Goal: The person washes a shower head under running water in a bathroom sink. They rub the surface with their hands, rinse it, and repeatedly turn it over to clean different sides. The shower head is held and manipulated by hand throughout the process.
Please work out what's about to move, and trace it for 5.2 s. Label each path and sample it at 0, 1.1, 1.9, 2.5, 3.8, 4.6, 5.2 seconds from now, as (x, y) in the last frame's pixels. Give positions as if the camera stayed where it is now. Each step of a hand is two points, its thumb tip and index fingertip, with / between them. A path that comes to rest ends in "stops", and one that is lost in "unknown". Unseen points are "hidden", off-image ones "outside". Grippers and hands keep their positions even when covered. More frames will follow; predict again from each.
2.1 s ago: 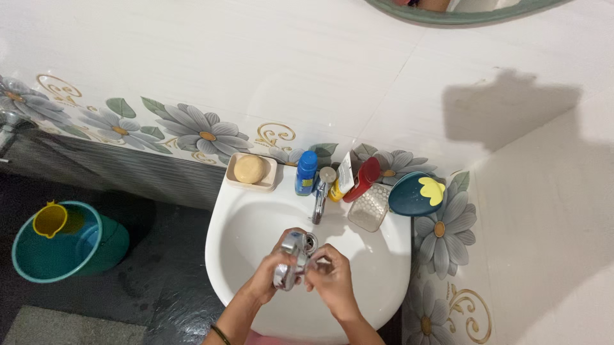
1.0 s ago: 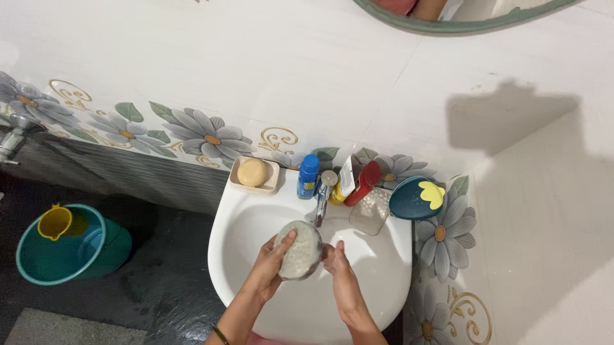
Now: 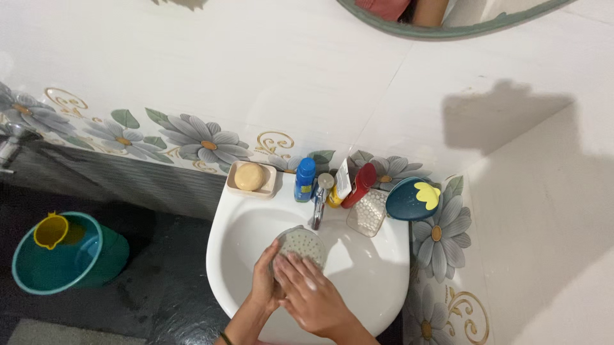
round chrome shower head: (298, 252) (309, 256) (310, 258) (301, 252) (306, 268) (304, 262) (301, 256)
left hand: (275, 242)/(293, 240) (311, 281)/(316, 233) (317, 277)/(318, 235) (286, 263)/(297, 241) (292, 253)/(292, 248) (293, 247)/(304, 242) (274, 239)/(293, 239)
right hand: (281, 301)/(279, 267) (317, 255)/(317, 246) (313, 261)/(314, 253) (288, 284)/(290, 248) (330, 261)/(328, 245) (317, 258)/(321, 243) (281, 277)/(320, 228)

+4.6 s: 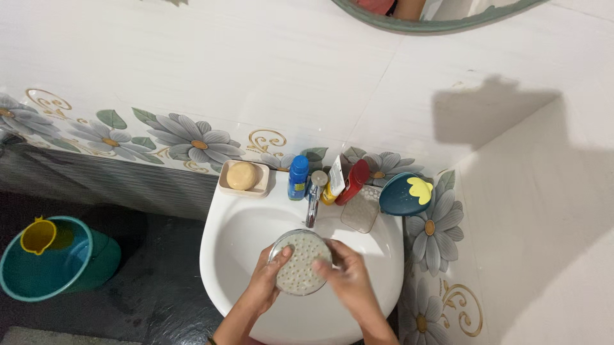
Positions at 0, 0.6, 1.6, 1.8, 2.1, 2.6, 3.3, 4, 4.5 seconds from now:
round chrome shower head: (300, 263) (297, 257) (301, 258) (298, 253) (303, 255) (304, 255) (313, 252) (317, 252) (304, 258)
left hand: (289, 248)/(300, 242) (270, 240)/(289, 239) (300, 256)/(294, 232) (299, 252)/(295, 234) (293, 248)/(297, 236) (295, 250)/(295, 239) (293, 257)/(298, 235) (298, 254)/(300, 234) (312, 253)/(298, 247)
right hand: (314, 258)/(317, 242) (277, 279)/(316, 228) (330, 239)/(315, 246) (321, 252)/(312, 241) (299, 276)/(309, 237) (309, 258)/(311, 243) (324, 251)/(320, 238) (326, 251)/(324, 239) (311, 261)/(312, 250)

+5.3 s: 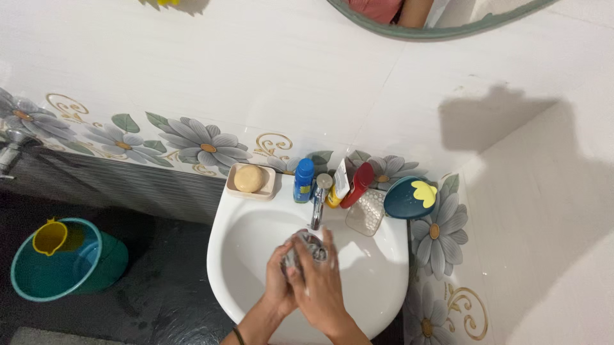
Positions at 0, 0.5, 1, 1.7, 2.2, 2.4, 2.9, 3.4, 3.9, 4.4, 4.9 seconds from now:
round chrome shower head: (304, 255) (294, 256) (288, 255) (279, 246) (277, 246) (278, 247) (278, 245) (290, 259) (286, 255) (297, 249) (303, 258)
left hand: (288, 241)/(309, 234) (281, 242)/(300, 236) (271, 236)/(288, 234) (262, 231)/(281, 230) (257, 232)/(282, 230) (259, 232)/(277, 229) (254, 232)/(273, 225) (272, 235)/(295, 242) (269, 244)/(288, 237) (280, 246)/(296, 233) (284, 246)/(311, 237)
right hand: (289, 267)/(297, 236) (283, 281)/(290, 237) (278, 276)/(281, 233) (273, 286)/(276, 243) (268, 291)/(273, 245) (264, 289)/(273, 245) (271, 295)/(279, 253) (288, 286)/(285, 249) (307, 274)/(307, 246) (324, 257)/(308, 241) (351, 248)/(327, 223)

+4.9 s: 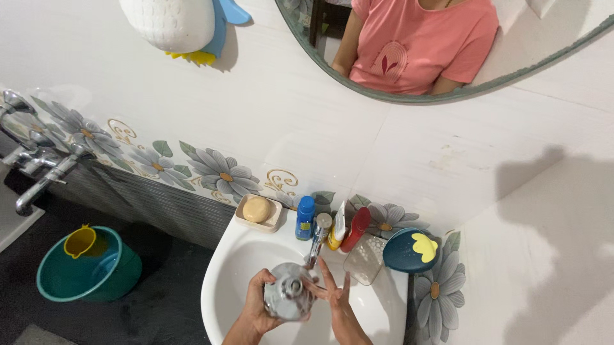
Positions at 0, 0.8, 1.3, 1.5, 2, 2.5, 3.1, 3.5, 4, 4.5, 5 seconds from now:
round chrome shower head: (290, 292) (292, 297) (299, 300) (298, 299) (299, 296) (298, 293) (294, 286) (285, 273) (301, 300) (295, 289) (293, 288)
left hand: (274, 277)/(302, 273) (276, 286)/(313, 274) (296, 309)/(309, 278) (301, 311)/(312, 265) (301, 319)/(308, 268) (278, 266)/(302, 271) (279, 265)/(306, 270) (269, 266)/(284, 247) (292, 268)/(306, 271) (292, 259)/(291, 271) (275, 257)/(285, 263)
right hand: (335, 290)/(320, 262) (345, 292)/(323, 256) (335, 288)/(307, 274) (312, 308)/(289, 288) (312, 285)/(302, 270) (284, 319)/(294, 268) (286, 291)/(292, 268) (281, 303)/(282, 288) (303, 272)/(292, 265) (316, 269)/(311, 272) (302, 274)/(300, 273)

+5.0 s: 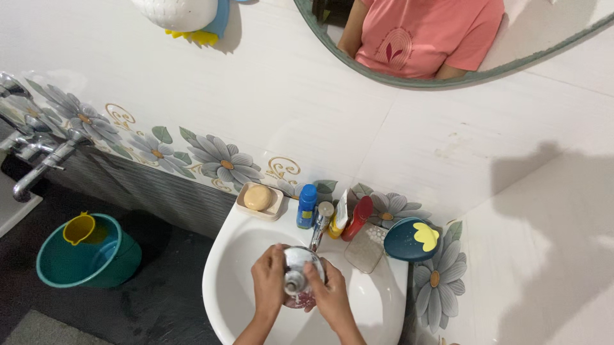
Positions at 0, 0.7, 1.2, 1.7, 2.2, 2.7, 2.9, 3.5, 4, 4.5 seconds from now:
round chrome shower head: (298, 278) (296, 274) (301, 280) (302, 277) (318, 269) (306, 288) (311, 285) (303, 269) (302, 272) (303, 284)
left hand: (279, 247)/(289, 253) (291, 248)/(290, 245) (295, 248)/(300, 246) (300, 249)/(290, 258) (310, 263)/(307, 240) (317, 275)/(306, 274) (314, 274)/(313, 268) (306, 253)/(301, 242) (286, 251)/(309, 244) (289, 258)/(315, 272)
right hand: (308, 264)/(304, 263) (305, 282)/(306, 262) (321, 264)/(311, 263) (295, 295)/(310, 256) (308, 284)/(332, 245) (299, 311)/(312, 257) (303, 308)/(316, 255) (306, 290)/(313, 257) (310, 271)/(301, 256) (293, 297)/(309, 259)

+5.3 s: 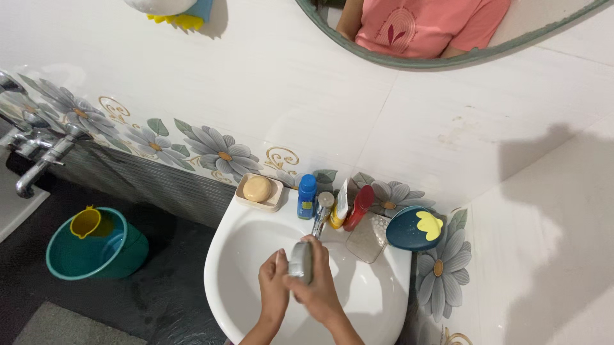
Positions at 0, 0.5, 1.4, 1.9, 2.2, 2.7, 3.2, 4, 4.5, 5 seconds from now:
round chrome shower head: (301, 264) (308, 266) (299, 288) (321, 272) (326, 270) (330, 270) (330, 265) (312, 270) (314, 283) (297, 270)
left hand: (282, 251)/(290, 268) (289, 248)/(293, 267) (294, 246)/(298, 270) (306, 260)/(308, 264) (300, 265)/(314, 266) (301, 266)/(316, 263) (320, 275)/(307, 260) (300, 249)/(295, 243) (307, 266)/(324, 266) (286, 250)/(310, 245)
right hand: (289, 281)/(307, 238) (293, 283)/(316, 234) (281, 309)/(296, 268) (336, 255)/(308, 262) (344, 257)/(320, 247) (352, 267)/(323, 251) (331, 277)/(327, 248) (326, 264)/(323, 240) (339, 251)/(327, 256) (297, 277)/(296, 268)

